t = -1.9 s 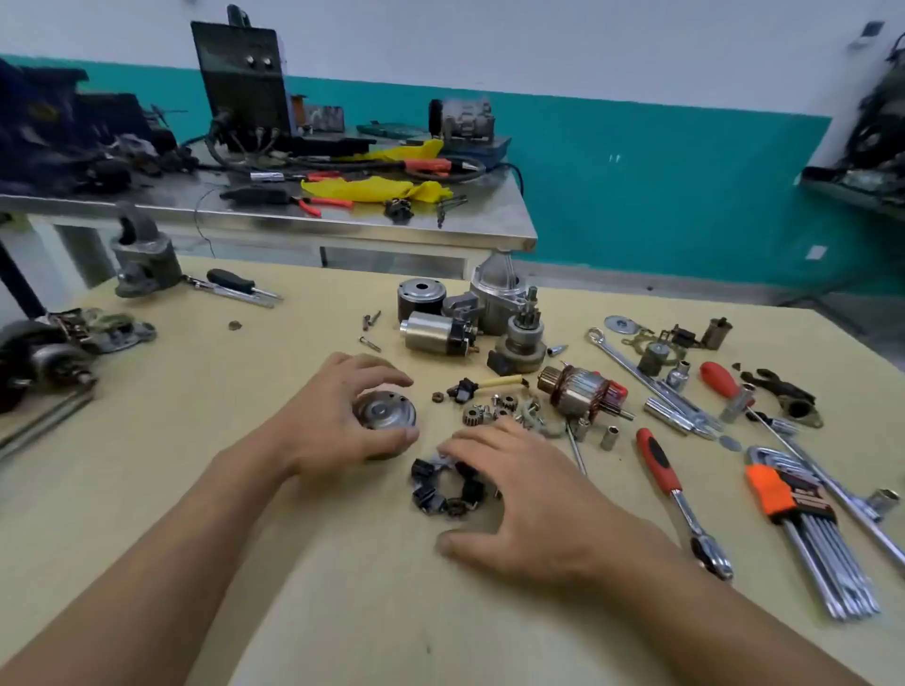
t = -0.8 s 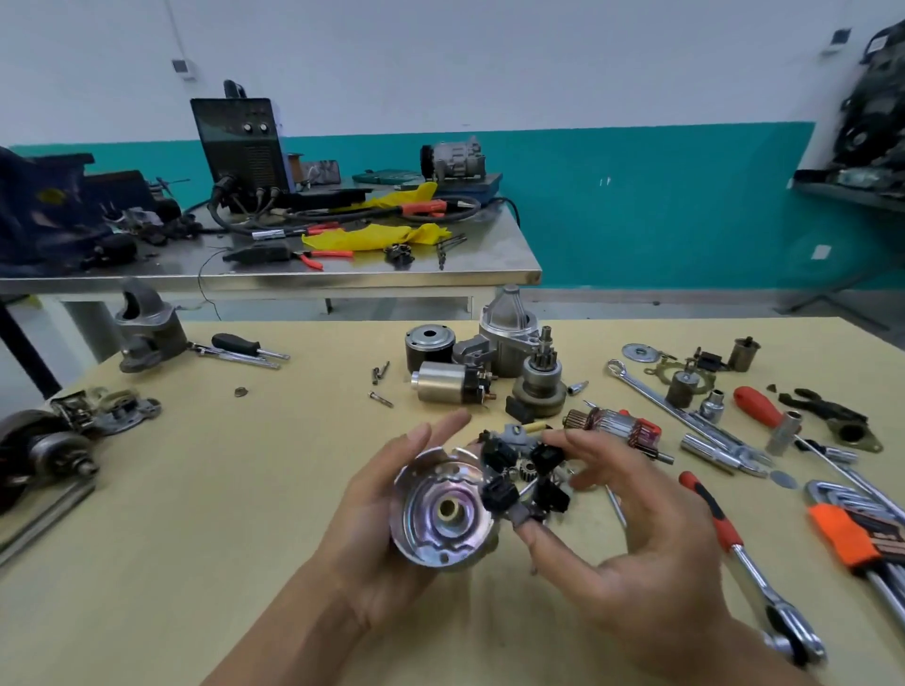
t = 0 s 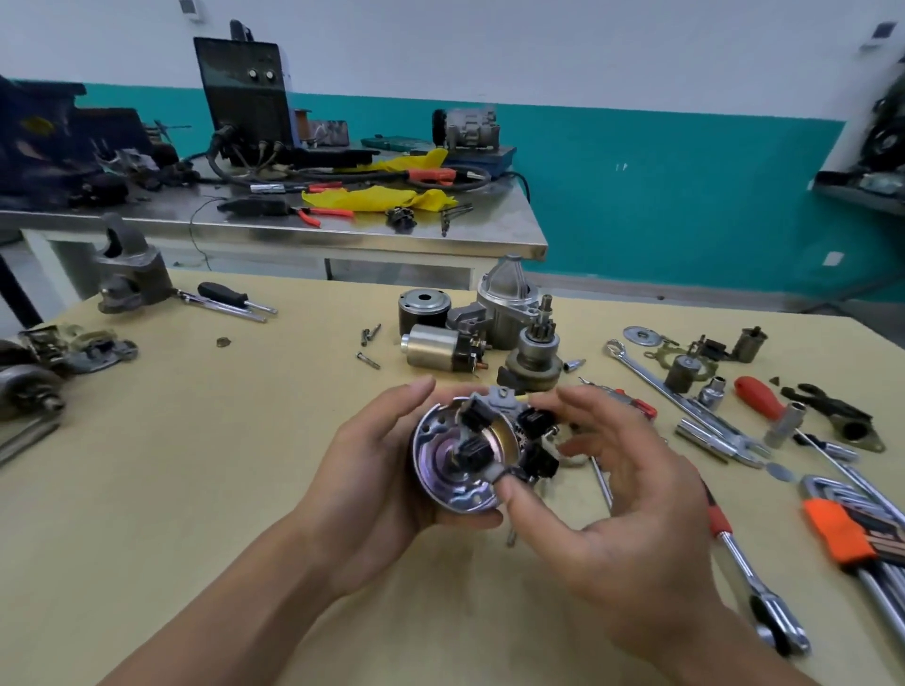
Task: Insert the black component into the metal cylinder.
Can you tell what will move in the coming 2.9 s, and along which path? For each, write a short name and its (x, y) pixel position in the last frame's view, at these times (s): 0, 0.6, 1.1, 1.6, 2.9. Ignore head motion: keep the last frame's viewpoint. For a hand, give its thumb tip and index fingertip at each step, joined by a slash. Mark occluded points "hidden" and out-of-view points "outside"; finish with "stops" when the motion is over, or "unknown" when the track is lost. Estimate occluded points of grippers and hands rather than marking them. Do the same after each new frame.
round metal cylinder cap: (460, 455) (479, 483) (479, 473) (472, 464) (403, 435)
black brush holder ring: (506, 437) (480, 479) (478, 471) (473, 463) (414, 452)
left hand: (443, 391)/(506, 403) (485, 495)/(505, 432) (499, 460)/(503, 434) (483, 435)/(468, 423) (419, 421)/(396, 398)
right hand: (509, 482)/(555, 380) (469, 522)/(486, 428) (504, 468)/(497, 431) (503, 468)/(506, 437) (491, 415)/(486, 420)

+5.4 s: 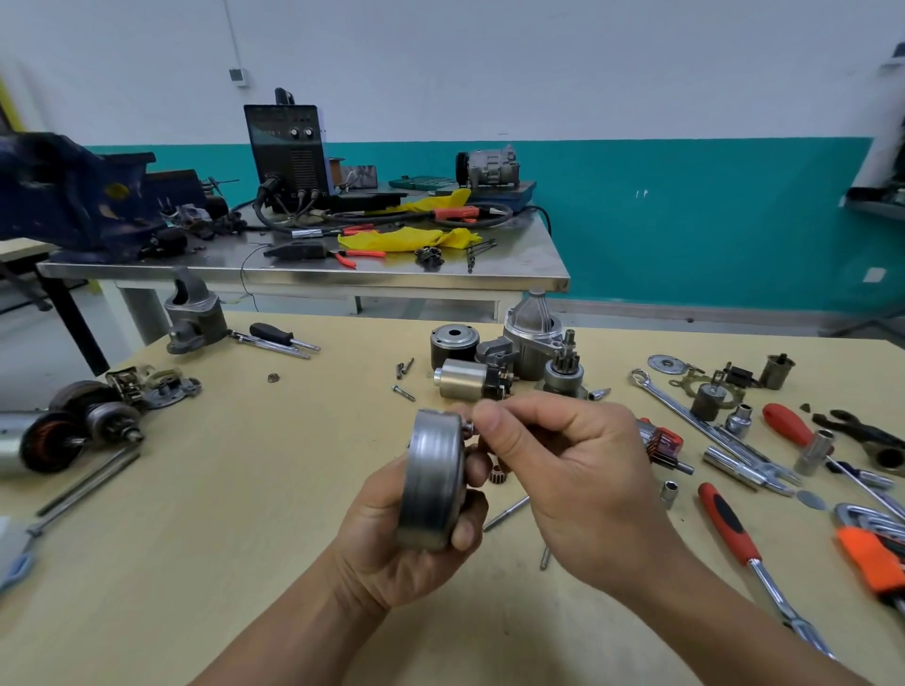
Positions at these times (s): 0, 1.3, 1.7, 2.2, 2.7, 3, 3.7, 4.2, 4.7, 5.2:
round metal cylinder cap: (431, 480) (446, 489) (455, 494) (460, 493) (460, 494) (457, 491) (459, 490) (467, 490) stops
small silver screw: (468, 427) (483, 439) hidden hidden hidden (496, 443) hidden hidden hidden hidden
left hand: (482, 442)/(515, 436) (487, 458)/(530, 445) (496, 457)/(539, 442) (497, 462)/(541, 447) (496, 465)/(537, 453) (493, 463)/(540, 447) (494, 459)/(540, 459) (493, 463)/(520, 474) (507, 492)/(527, 479) (498, 488)/(523, 492)
right hand: (483, 411)/(457, 417) (487, 435)/(477, 477) (491, 424)/(491, 478) (496, 418)/(470, 455) (492, 429)/(488, 480) (496, 422)/(487, 472) (495, 432)/(474, 459) (496, 436)/(485, 443) (512, 421)/(498, 471) (504, 433)/(500, 476)

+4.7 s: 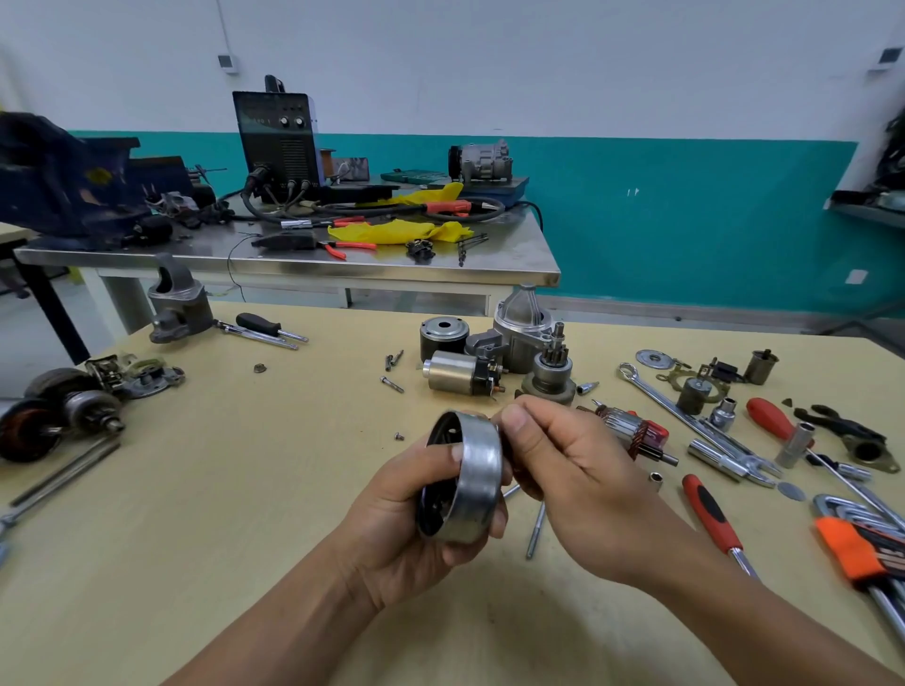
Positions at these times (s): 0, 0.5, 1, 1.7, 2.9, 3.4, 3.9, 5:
round metal cylinder cap: (461, 477) (456, 473) (455, 469) (456, 469) (467, 476) (479, 461) (524, 423) (519, 419)
black brush holder ring: (436, 495) hidden hidden hidden (443, 488) (460, 457) hidden hidden
left hand: (493, 478)/(513, 467) (483, 474)/(509, 480) (486, 464)/(510, 473) (486, 475)/(513, 463) (498, 479)/(516, 470) (482, 432)/(520, 430) (520, 449)/(525, 420) (522, 463)/(522, 409)
right hand: (499, 409)/(484, 459) (491, 421)/(486, 464) (491, 421)/(488, 464) (500, 412)/(493, 452) (499, 426)/(501, 472) (466, 523)/(454, 399) (543, 390)/(485, 421) (529, 429)/(525, 360)

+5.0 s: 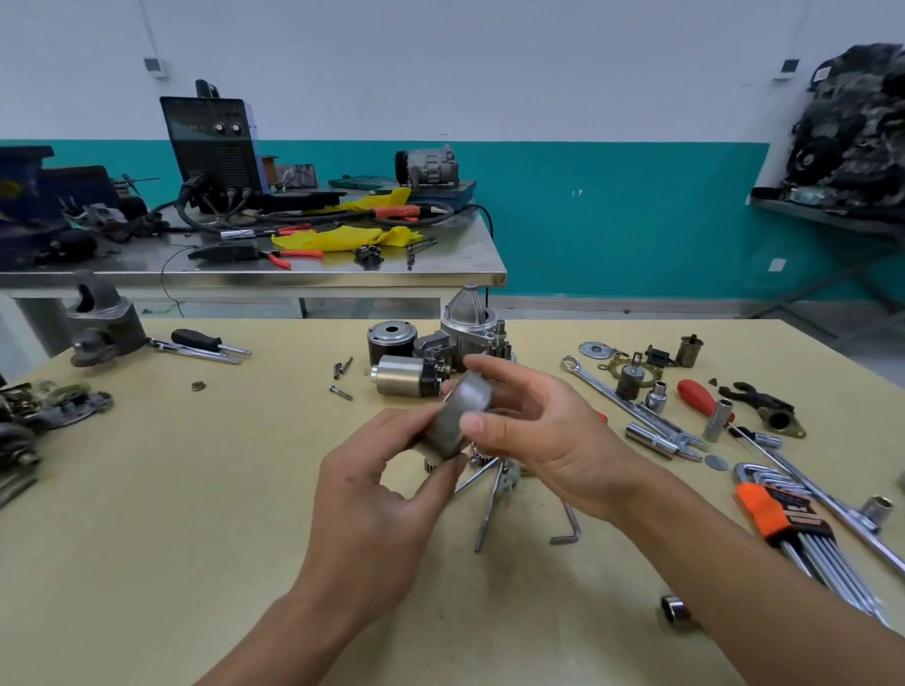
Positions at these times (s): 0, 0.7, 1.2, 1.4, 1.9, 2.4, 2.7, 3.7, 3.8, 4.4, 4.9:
round metal cylinder cap: (455, 416) (427, 417) (424, 420) (425, 419) (423, 413) (411, 398) (429, 420) (436, 430) (439, 427) (454, 441) (445, 434)
small silver screw: hidden (453, 443) (450, 447) (449, 448) (453, 447) (456, 446) (458, 446) (464, 462) (465, 461) (473, 479) (463, 471)
small silver screw: hidden hidden hidden hidden hidden (457, 392) (446, 395) (444, 396) (448, 384) (453, 375) (456, 369)
left hand: (461, 458)/(457, 405) (426, 438)/(425, 399) (428, 436)/(426, 395) (428, 435)/(428, 393) (433, 445)/(434, 402) (425, 427)/(420, 385) (427, 435)/(437, 398) (427, 433)/(448, 410) (425, 430)/(447, 409) (429, 427)/(464, 411) (426, 426)/(457, 406)
right hand: (463, 424)/(462, 358) (542, 428)/(509, 431) (532, 419)/(510, 420) (493, 434)/(456, 428) (468, 428)/(455, 422) (454, 396)/(449, 395) (446, 406)/(442, 384) (443, 401)/(438, 382) (447, 393)/(443, 375) (449, 382)/(451, 365) (455, 380)/(456, 358)

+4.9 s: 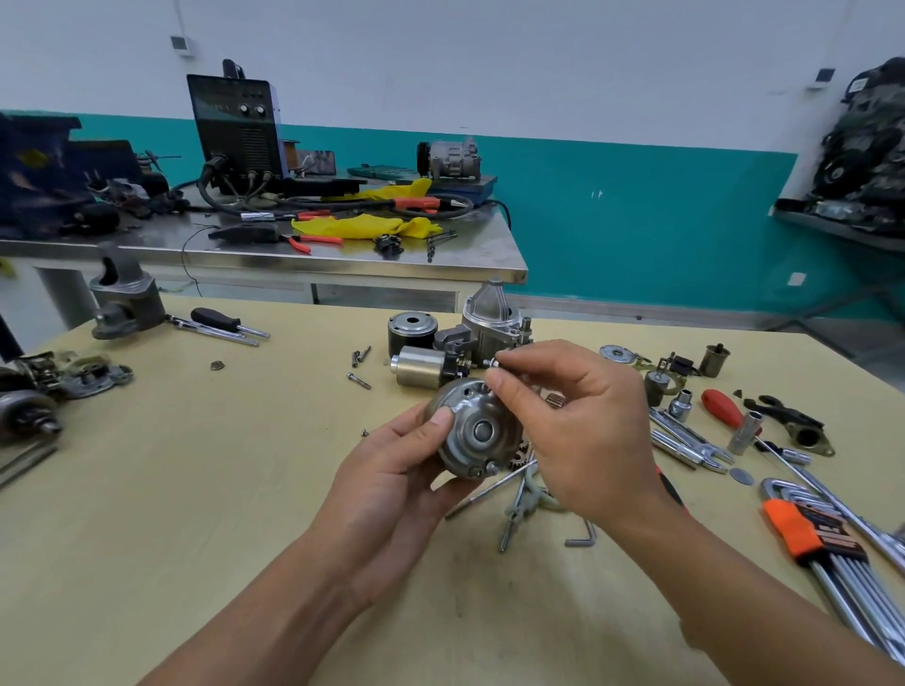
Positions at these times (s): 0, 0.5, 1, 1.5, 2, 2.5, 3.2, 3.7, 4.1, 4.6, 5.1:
round metal cylinder cap: (474, 429) (438, 407) (435, 388) (430, 381) (438, 383) (436, 378) (441, 380) (439, 381) (435, 394) (420, 475) (447, 498)
black brush holder ring: hidden hidden (422, 362) (419, 357) (429, 356) (434, 359) (441, 360) (437, 362) hidden hidden hidden
red-handled ratchet wrench: (669, 488) (669, 488) (669, 488) (669, 488) (669, 488) (669, 488) (669, 488) (669, 488) (669, 488) (669, 488) (724, 578)
large chrome socket: (704, 626) (704, 626) (704, 626) (704, 626) (704, 626) (704, 626) (704, 626) (704, 626) (704, 626) (704, 626) (649, 573)
small silver screw: (491, 364) (465, 390) (465, 387) (465, 384) hidden hidden hidden hidden hidden hidden hidden
left hand: (457, 420)/(486, 402) (454, 414)/(461, 386) (452, 417)/(441, 368) (443, 415)/(433, 358) (454, 415)/(440, 363) (449, 419)/(454, 365) (454, 421)/(460, 362) (453, 421)/(454, 366) (452, 409)/(451, 381) (410, 430)/(418, 461) (645, 553)/(625, 514)
right hand: (489, 374)/(492, 352) (460, 399)/(464, 381) (477, 385)/(453, 395) (470, 403)/(446, 390) (477, 367)/(467, 430) (475, 364)/(481, 428) (486, 376)/(461, 416) (485, 379)/(458, 422) (567, 312)/(531, 416) (680, 503)/(620, 504) (690, 553)/(683, 559)

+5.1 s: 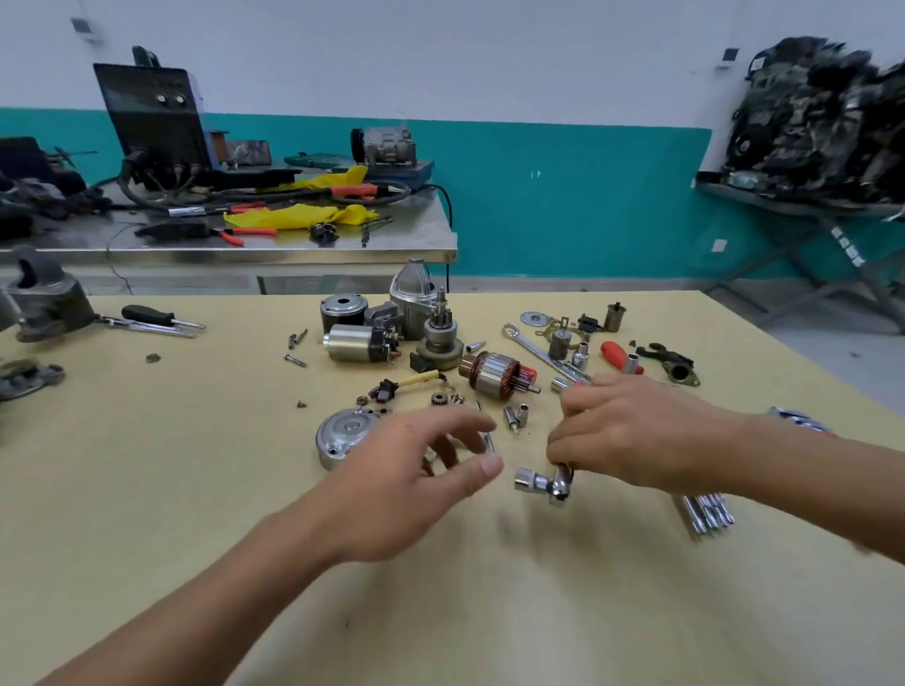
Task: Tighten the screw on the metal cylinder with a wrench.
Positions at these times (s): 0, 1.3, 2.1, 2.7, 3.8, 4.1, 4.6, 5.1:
red-handled ratchet wrench: (564, 467) (701, 359) (777, 350) (613, 346) (441, 361) (441, 369) (455, 374) (365, 376)
small chrome socket: hidden hidden (690, 368) (540, 314) (392, 318) (399, 297) (373, 357) (356, 396)
left hand: (501, 452)/(500, 432) (578, 418)/(560, 390) (678, 379)/(668, 373) (537, 330)/(546, 317) (381, 311)/(401, 315) (390, 300)/(386, 297) (396, 332)/(395, 325) (384, 470)/(369, 399)
right hand: (560, 462)/(556, 468) (699, 318)/(704, 375) (778, 321)/(783, 376) (586, 276)/(556, 316) (425, 303)/(413, 343) (427, 284)/(403, 323) (405, 301)/(402, 342) (348, 375)/(362, 371)

